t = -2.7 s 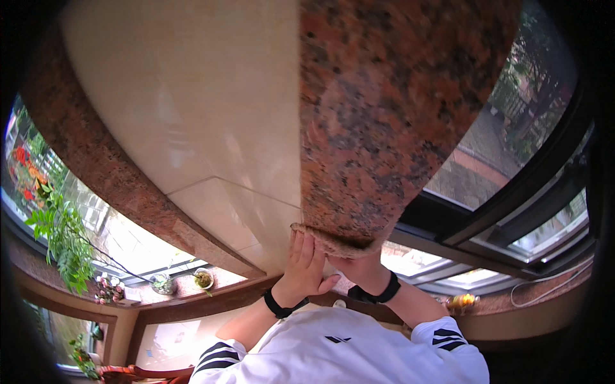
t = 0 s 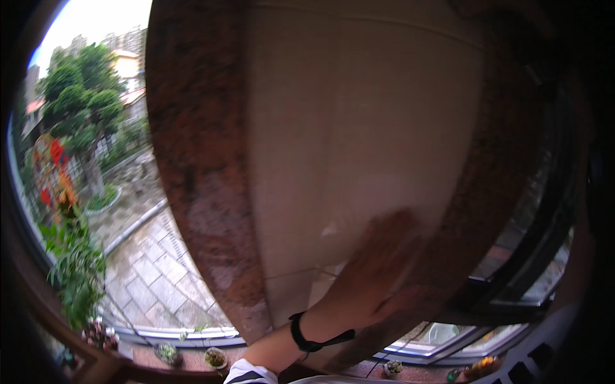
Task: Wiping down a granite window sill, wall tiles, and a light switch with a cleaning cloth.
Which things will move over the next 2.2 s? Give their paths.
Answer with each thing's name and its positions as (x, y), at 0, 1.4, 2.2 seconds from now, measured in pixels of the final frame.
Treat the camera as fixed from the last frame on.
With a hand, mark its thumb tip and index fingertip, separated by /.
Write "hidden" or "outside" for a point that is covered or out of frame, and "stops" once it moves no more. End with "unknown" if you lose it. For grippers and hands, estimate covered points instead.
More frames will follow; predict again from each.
pinkish-brown cleaning cloth: (478, 10) (472, 145) (444, 238)
right hand: outside (486, 112)/(471, 81) (451, 242)/(444, 216)

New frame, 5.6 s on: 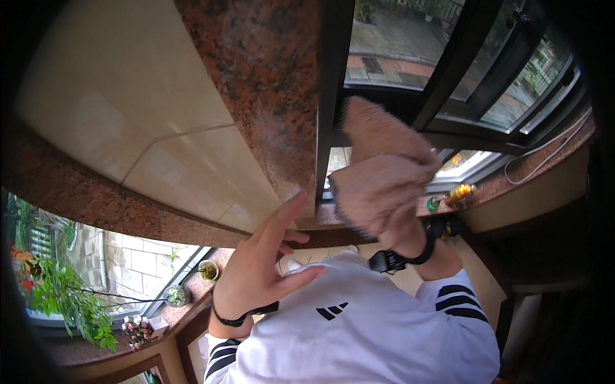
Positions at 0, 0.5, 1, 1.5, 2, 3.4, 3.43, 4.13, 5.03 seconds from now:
pinkish-brown cleaning cloth: (382, 168) (397, 139) (397, 154) (367, 172) (297, 143) (279, 142) (278, 141) (303, 97) (308, 160)
left hand: (322, 267)/(306, 207) (150, 262)/(139, 239) unknown
right hand: (370, 167)/(375, 134) (369, 156)/(373, 134) (380, 166)/(382, 139) (372, 172)/(377, 112) (326, 130)/(391, 81) (356, 101)/(346, 91) (354, 96)/(344, 84) (274, 124)/(319, 55) (295, 165)/(311, 132)

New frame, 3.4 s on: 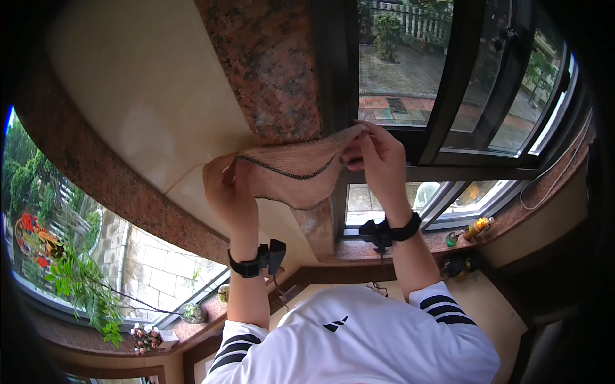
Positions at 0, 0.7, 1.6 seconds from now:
pinkish-brown cleaning cloth: (294, 173) (314, 137) (323, 194)
left hand: (240, 161)/(238, 154) (295, 180)/(273, 173) (296, 209)/(272, 188)
right hand: (357, 136)/(350, 125) (290, 158)/(327, 102) (312, 198)/(327, 169)

